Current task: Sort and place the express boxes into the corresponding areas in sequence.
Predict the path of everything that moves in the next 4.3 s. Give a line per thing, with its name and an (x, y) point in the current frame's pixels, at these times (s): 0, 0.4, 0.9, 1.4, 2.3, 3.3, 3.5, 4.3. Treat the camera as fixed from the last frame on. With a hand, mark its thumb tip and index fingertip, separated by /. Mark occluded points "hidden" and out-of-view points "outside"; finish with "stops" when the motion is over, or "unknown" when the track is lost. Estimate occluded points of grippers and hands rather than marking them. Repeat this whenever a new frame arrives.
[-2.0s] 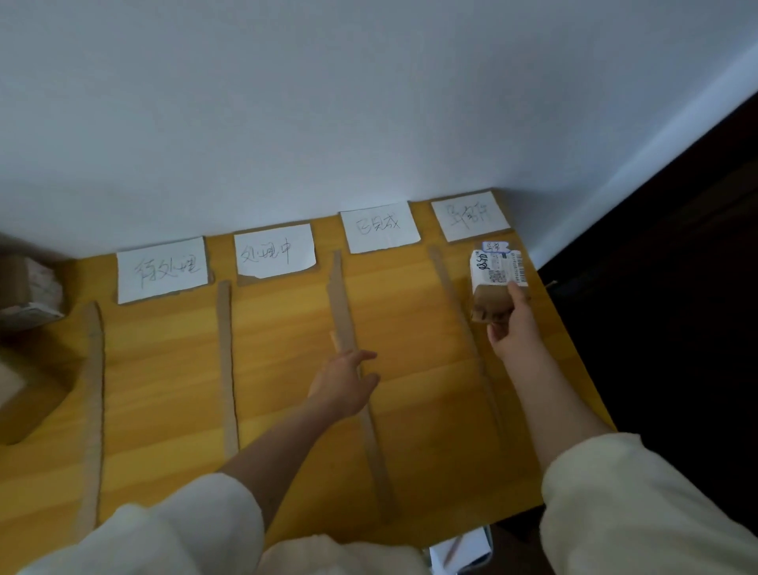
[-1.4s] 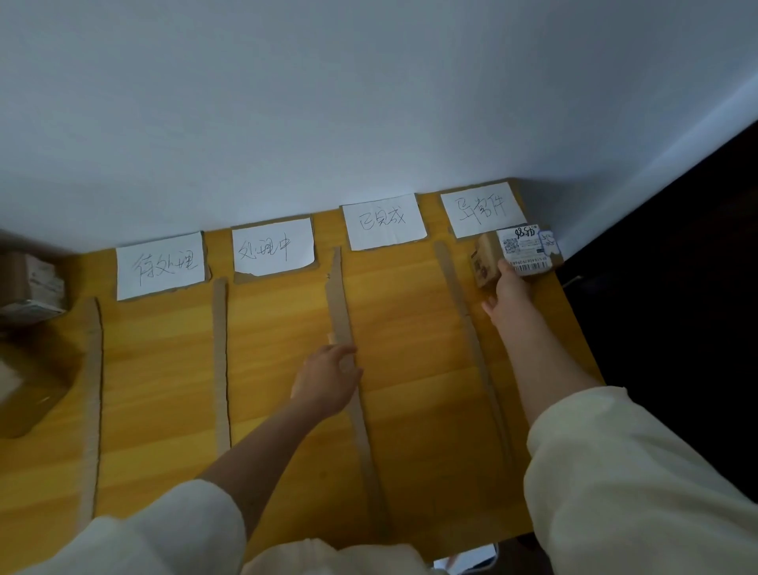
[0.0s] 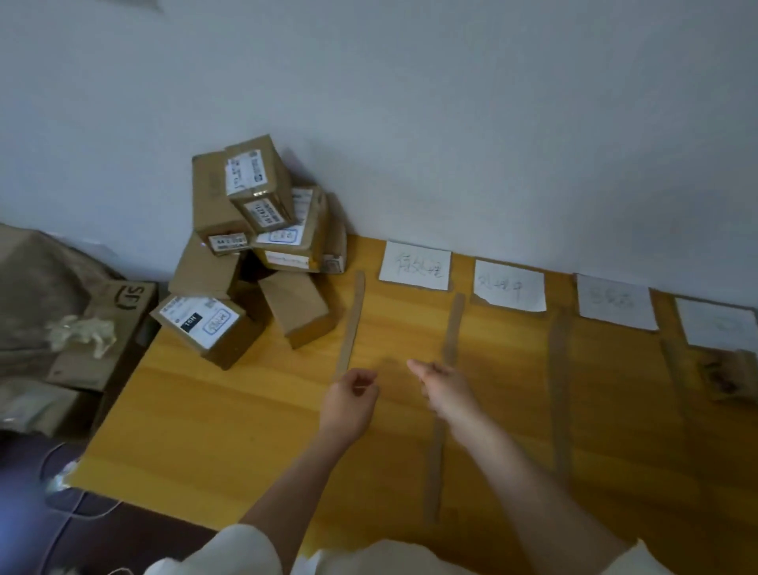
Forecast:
taped cardboard box with several white labels: (258, 184) (258, 184) (255, 182) (284, 181) (426, 276) (630, 402) (738, 440) outside
left hand: (375, 381)/(377, 375) (253, 287)/(243, 275) (235, 213)/(225, 188) (260, 211)/(259, 178) (383, 285)/(386, 288) (553, 378)/(545, 361) (590, 403)/(572, 382) (576, 425)/(546, 402)
right hand: (408, 357)/(415, 380) (312, 252)/(320, 260) (262, 176)/(272, 183) (288, 185)/(298, 202) (427, 302)/(419, 287) (619, 416)/(605, 420) (726, 443)/(699, 448) outside

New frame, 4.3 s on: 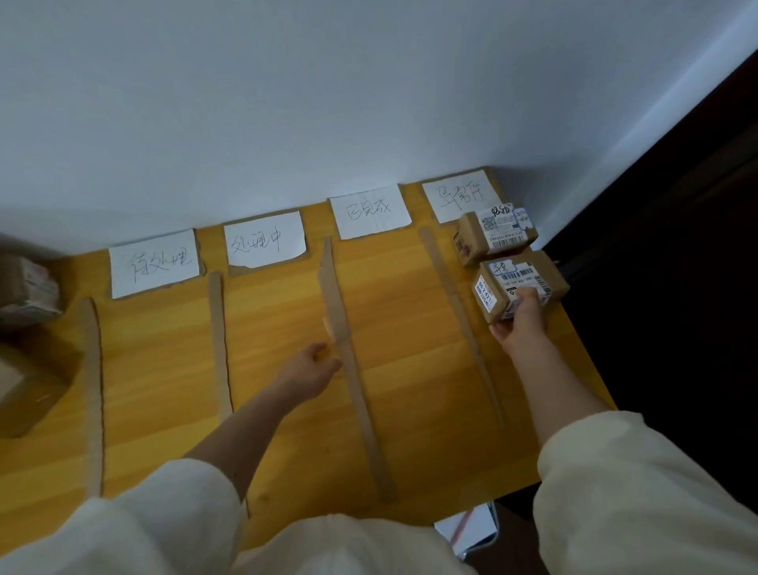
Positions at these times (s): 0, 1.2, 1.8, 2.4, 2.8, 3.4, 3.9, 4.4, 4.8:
wide cardboard box with 15H label and red-lettered end sticker: outside outside outside outside outside outside (124, 302) (345, 293) (400, 266)
left hand: (341, 356)/(323, 343) (59, 401)/(67, 393) outside outside outside outside (34, 378)/(61, 360) (235, 370)/(237, 358) (286, 366)/(272, 355)
right hand: (512, 290)/(507, 302) (113, 379)/(138, 388) outside outside outside outside/(17, 324) (110, 348)/(153, 336) (334, 316)/(343, 325) (401, 275)/(401, 289)

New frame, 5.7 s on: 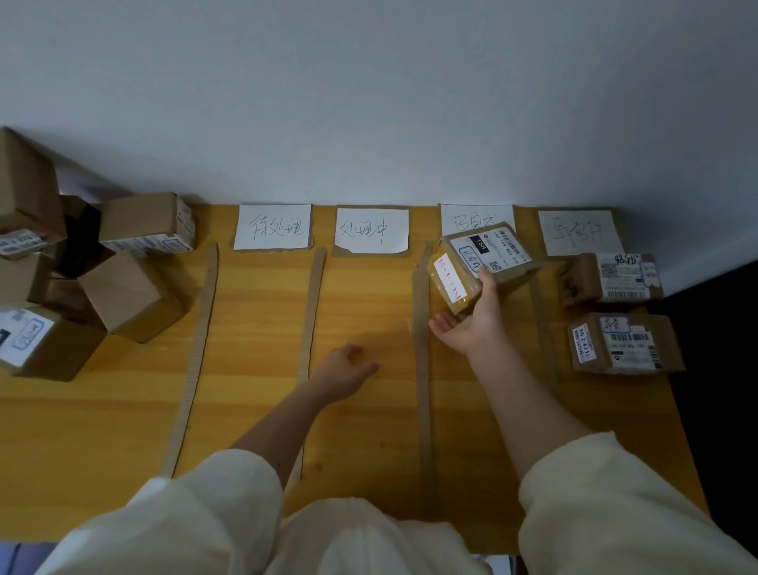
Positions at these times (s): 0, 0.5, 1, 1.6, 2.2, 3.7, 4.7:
small cardboard box with blue-framed sticker: (130, 296) (130, 296) (130, 296) (130, 296) (130, 296) (104, 277) (186, 303)
left hand: (378, 361)/(359, 346) (377, 361)/(360, 347) (376, 364)/(358, 351) (302, 351)/(293, 335) (102, 368)/(103, 352) (46, 320)/(98, 325) (131, 311)/(170, 317)
right hand: (475, 266)/(452, 296) (467, 265)/(449, 302) (475, 276)/(498, 268) (345, 312)/(346, 310) (107, 335)/(160, 297) (123, 296)/(107, 307) (229, 314)/(224, 335)

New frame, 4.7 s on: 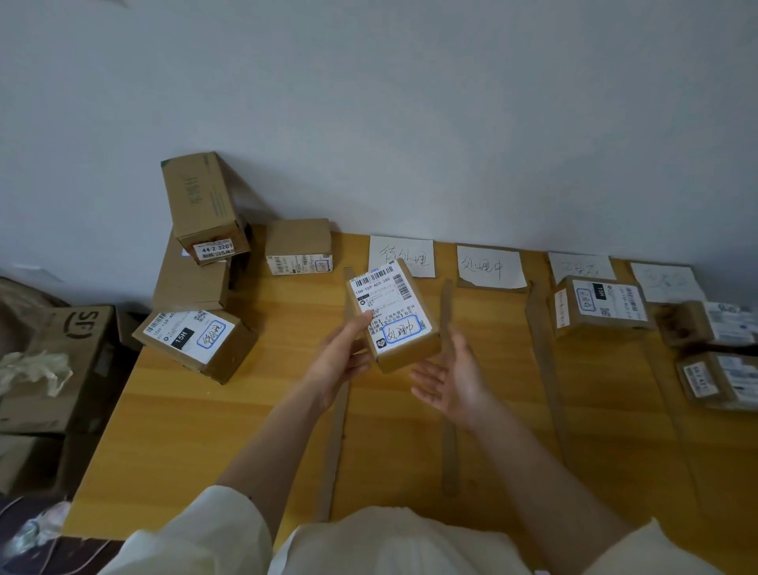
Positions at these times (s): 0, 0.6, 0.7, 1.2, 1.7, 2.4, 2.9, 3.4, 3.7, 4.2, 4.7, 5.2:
small cardboard box with blue-framed sticker: (393, 314) (452, 338) (486, 328) (496, 302) stops
long cardboard box with red-printed tape: (204, 207) (204, 207) (204, 207) (204, 207) (204, 207) (204, 207) (203, 197) (233, 208) (281, 231) (361, 265) (421, 295) (455, 313)
left hand: (373, 315)/(377, 326) (401, 328)/(397, 337) (408, 341)/(397, 341) (410, 370)/(392, 357) (372, 352)/(365, 343) (164, 373)/(151, 368) (176, 283)/(167, 257) (186, 258)/(180, 247) (224, 243)/(245, 256) (343, 269)/(356, 278) (432, 325)/(382, 270) (433, 323)/(416, 307)
right hand: (447, 325)/(425, 345) (466, 341)/(457, 358) (483, 334)/(473, 352) (493, 298)/(482, 320) (428, 326)/(422, 335) (209, 282)/(252, 272) (163, 234)/(227, 193) (222, 240)/(268, 219) (292, 251)/(292, 258) (400, 291)/(377, 293) (424, 291)/(435, 287) (471, 312)/(457, 315)

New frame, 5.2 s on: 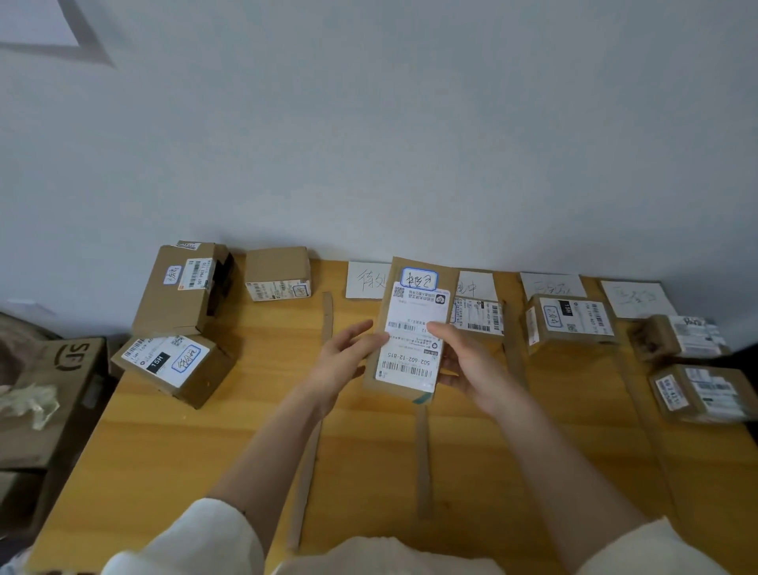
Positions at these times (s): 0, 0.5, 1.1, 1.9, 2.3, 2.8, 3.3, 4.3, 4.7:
long cardboard box with red-printed tape: (413, 330) (398, 385) (434, 335) (563, 389) (616, 403) (605, 392) stops
left hand: (389, 339)/(378, 325) (387, 402)/(388, 338) (418, 341)/(405, 325) (485, 391)/(474, 381) (507, 434)/(486, 416) (505, 442)/(481, 424) (460, 417)/(452, 409) (269, 333)/(261, 323) (276, 347)/(273, 325)
right hand: (426, 328)/(416, 332) (421, 392)/(441, 328) (449, 345)/(449, 355) (584, 403)/(565, 409) (613, 408)/(598, 419) (609, 398)/(588, 411) (500, 416)/(508, 430) (293, 302)/(307, 291) (279, 287)/(282, 244)

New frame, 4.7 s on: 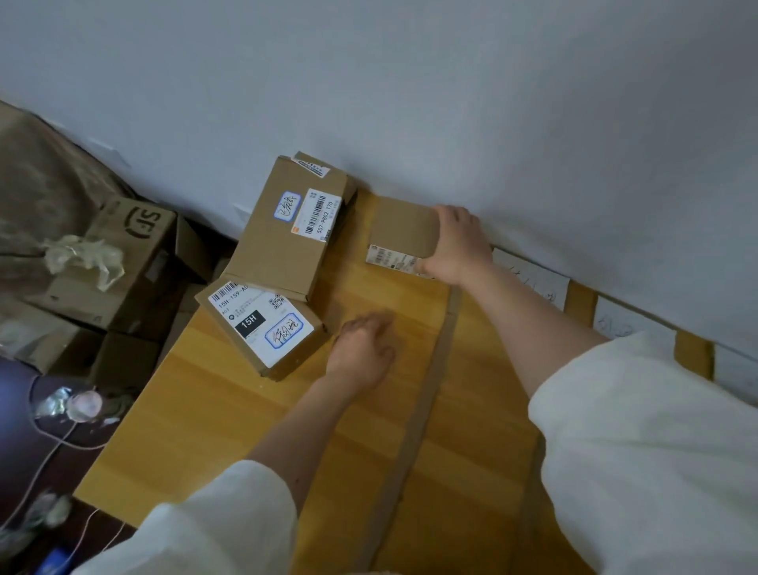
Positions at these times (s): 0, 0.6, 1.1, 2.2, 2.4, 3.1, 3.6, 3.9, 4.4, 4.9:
small cardboard box with blue-framed sticker and end label: (404, 237) (405, 240) (422, 277) (594, 466) (648, 521) (654, 526) (649, 522) (649, 522) (649, 522) hidden
left hand: (390, 346)/(390, 310) (388, 356)/(387, 323) (391, 367)/(393, 341) (531, 503)/(531, 475) (536, 526)/(522, 482) (530, 553)/(506, 503) (523, 541)/(507, 504) (474, 515)/(466, 490) (317, 447)/(316, 428) (222, 303)/(199, 265)
right hand: (415, 267)/(436, 206) (409, 255)/(436, 245) (442, 302)/(436, 295) (629, 505)/(595, 508) (673, 550)/(633, 548) (679, 550)/(662, 547) (700, 551)/(683, 542) (519, 544)/(509, 532) (358, 455)/(381, 423) (321, 285)/(334, 283)

